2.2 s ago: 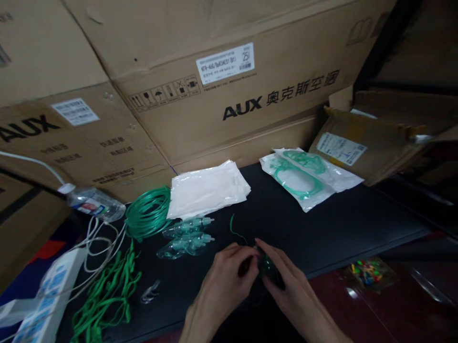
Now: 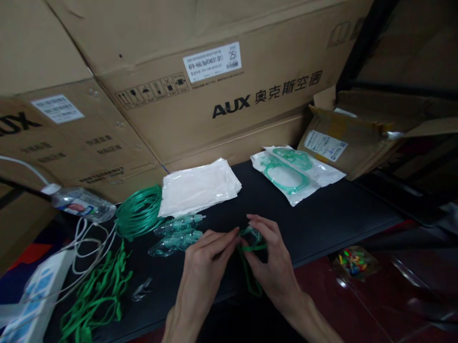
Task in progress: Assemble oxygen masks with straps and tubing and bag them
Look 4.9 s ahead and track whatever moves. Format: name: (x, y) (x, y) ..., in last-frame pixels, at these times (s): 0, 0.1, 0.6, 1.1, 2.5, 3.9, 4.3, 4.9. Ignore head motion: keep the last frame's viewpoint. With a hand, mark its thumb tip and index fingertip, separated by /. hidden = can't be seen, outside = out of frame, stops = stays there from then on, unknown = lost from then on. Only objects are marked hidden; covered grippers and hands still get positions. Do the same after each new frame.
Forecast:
clear green oxygen mask: (250, 238) (241, 228) (226, 244) (230, 247) (239, 245) (275, 235) (258, 230) (255, 231)
green elastic strap: (249, 267) (239, 244) (218, 215) (218, 216) (228, 231) (252, 241) (242, 240) (241, 241)
left hand: (235, 241)/(243, 230) (229, 233)/(236, 219) (220, 234)/(226, 228) (224, 239)/(230, 228) (232, 256)/(239, 252) (223, 281)/(229, 276) (138, 254)/(146, 247) (140, 208)/(143, 211)
right hand: (250, 240)/(248, 223) (242, 238)/(237, 219) (225, 230)/(222, 227) (232, 232)/(229, 234) (244, 256)/(236, 254) (273, 243)/(272, 224) (259, 233)/(259, 220) (255, 233)/(251, 221)

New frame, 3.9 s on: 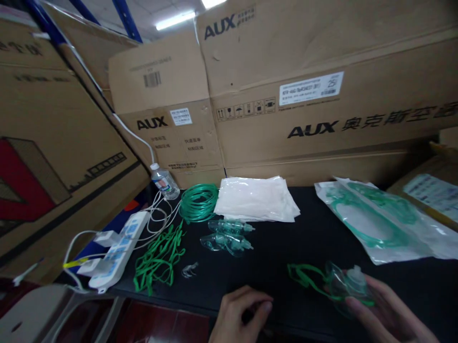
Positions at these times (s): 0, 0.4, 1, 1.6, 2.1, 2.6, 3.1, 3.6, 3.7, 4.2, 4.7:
clear green oxygen mask: (345, 286) (318, 269) (314, 267) (316, 266) (317, 267) (340, 265) (381, 290) (328, 292) (325, 290) (323, 293) (333, 290)
green elastic strap: (308, 277) (294, 270) (294, 271) (294, 272) (296, 272) (317, 279) (362, 295) (309, 305) (307, 303) (305, 306) (311, 300)
coiled green oxygen tube: hidden hidden (199, 192) (197, 183) (177, 145) (166, 29) (284, 267) (259, 270) (257, 268) (258, 269) (275, 274)
left hand: (268, 303)/(274, 302) (202, 236)/(205, 233) (202, 198)/(201, 201) (192, 177)/(190, 180) (161, 134)/(162, 138) outside (315, 297)/(329, 290) (208, 249)/(203, 250) (206, 251)/(204, 256) (193, 242)/(190, 242) (242, 266)/(239, 262)
right hand: (343, 294)/(339, 270) (324, 273)/(318, 257) (316, 271)/(309, 254) (319, 269)/(310, 255) (320, 268)/(311, 255) (350, 265)/(334, 253) (400, 289)/(378, 276) (335, 289)/(321, 275) (331, 289)/(318, 273) (329, 295)/(317, 277) (336, 294)/(326, 279)

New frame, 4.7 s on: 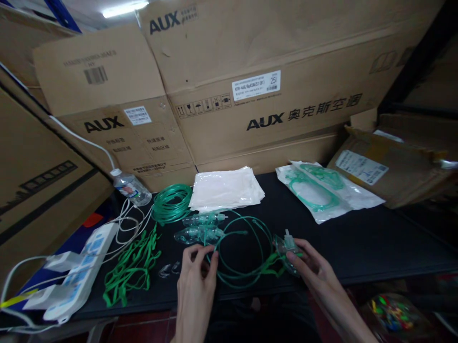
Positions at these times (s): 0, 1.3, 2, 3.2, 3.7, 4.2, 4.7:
clear green oxygen mask: (288, 252) (302, 231) (272, 205) (281, 209) (334, 204) (300, 239) (293, 230)
green elastic strap: (273, 264) (295, 240) (266, 221) (268, 218) (317, 211) (305, 265) (305, 257)
coiled green oxygen tube: (242, 251) (276, 257) (273, 264) (273, 268) (264, 267) (266, 265) (266, 263)
left hand: (215, 252)/(214, 250) (245, 244)/(249, 237) (257, 233)/(261, 233) (260, 236)/(264, 233) (253, 232)/(256, 230) (265, 231)/(268, 221) (265, 225)/(268, 225)
right hand: (288, 254)/(284, 245) (304, 226)/(301, 225) (273, 205)/(277, 199) (283, 205)/(283, 204) (345, 192)/(336, 193) (291, 233)/(289, 236) (281, 228)/(280, 230)

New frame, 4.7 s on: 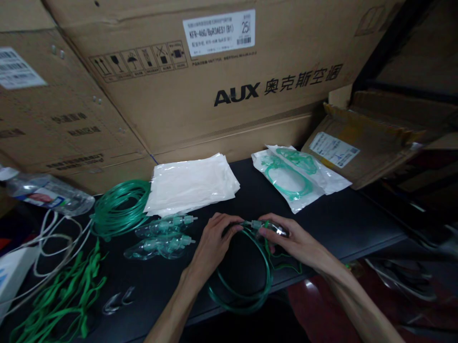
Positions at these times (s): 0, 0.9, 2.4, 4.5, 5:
clear green oxygen mask: (270, 231) (263, 229) (257, 231) (265, 248) (284, 299)
green elastic strap: (283, 262) (276, 251) hidden (277, 226) (311, 278)
coiled green oxygen tube: (241, 271) (235, 270) (237, 273) (240, 312) (235, 327)
left hand: (240, 225)/(244, 224) (242, 229)/(244, 224) (236, 229)/(246, 230) (224, 264)/(231, 260) (214, 263)/(249, 268)
right hand: (257, 231)/(256, 230) (245, 227)/(250, 235) (252, 236)/(242, 228) unknown

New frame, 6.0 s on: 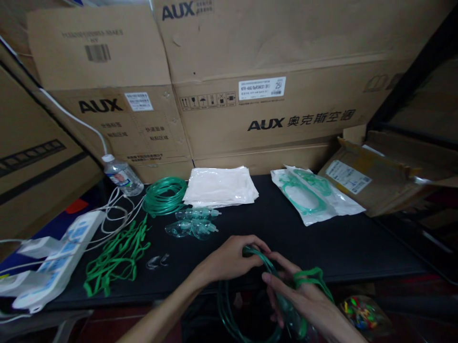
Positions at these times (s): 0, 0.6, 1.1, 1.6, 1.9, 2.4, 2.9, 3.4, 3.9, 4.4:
clear green oxygen mask: (290, 310) (294, 282) (308, 271) (324, 279) (362, 314) (374, 341) outside outside outside outside
green elastic strap: (313, 280) (324, 268) (330, 253) (342, 261) (384, 292) (390, 305) (400, 319) outside outside outside
coiled green oxygen tube: (249, 297) (257, 269) (266, 249) (281, 255) (305, 283) (314, 308) (324, 320) (327, 331) (300, 325) (291, 312)
white and clear packaging bag: hidden hidden (220, 188) (217, 187) (265, 227) (267, 229) (266, 230) (261, 238) (262, 234) (262, 228)
left hand: (262, 260)/(272, 254) (237, 216)/(240, 214) (191, 185)/(187, 183) (204, 189)/(195, 189) (252, 256)/(251, 244) (242, 258)/(255, 248) (250, 241)/(262, 235) (276, 268)/(277, 262) (278, 265)/(280, 265) (276, 262)/(282, 262)
right hand: (263, 271)/(260, 255) (279, 250)/(271, 249) (289, 233)/(278, 234) (303, 242)/(289, 242) (333, 271)/(318, 269) (333, 288)/(317, 286) (345, 300)/(325, 302) (372, 328)/(346, 315) (328, 297)/(311, 289) (320, 296)/(307, 285)

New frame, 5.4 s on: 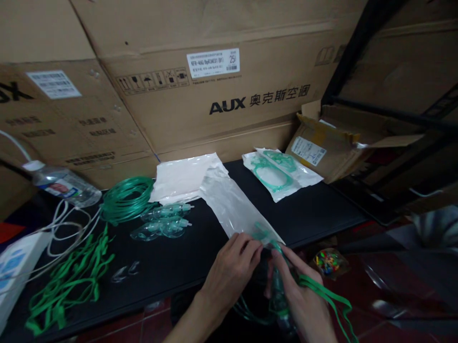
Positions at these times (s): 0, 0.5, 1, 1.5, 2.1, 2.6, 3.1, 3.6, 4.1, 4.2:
clear green oxygen mask: (281, 305) (285, 285) (308, 291) (361, 305) (357, 318) (347, 319) (325, 313) (302, 292) (270, 294) (270, 296)
green elastic strap: (329, 297) (320, 276) (340, 275) (386, 288) (372, 293) (362, 293) (365, 308) (360, 327) (321, 303) (319, 299)
coiled green oxygen tube: (256, 276) (254, 268) (270, 274) (308, 291) (297, 294) (290, 301) (279, 274) (284, 257) (265, 238) (263, 237)
white and clear packaging bag: (238, 212) (234, 191) (226, 198) (241, 217) (241, 220) (239, 216) (229, 218) (231, 217) (225, 214) (224, 215)
left hand: (261, 248)/(263, 251) (241, 239)/(243, 231) (246, 233)/(243, 216) (249, 263)/(257, 253) (242, 269)/(254, 254) (240, 251)/(245, 248) (239, 243)/(240, 241) (244, 245)/(246, 248) (246, 239)/(251, 240) (245, 234)/(251, 232)
right hand: (271, 249)/(267, 247) (271, 241)/(266, 234) (288, 246)/(281, 239) (333, 265)/(332, 286) (324, 267)/(327, 297) (313, 271)/(313, 293) (312, 258)/(302, 248) (319, 259)/(313, 250) (285, 252)/(278, 246) (289, 253)/(277, 243)

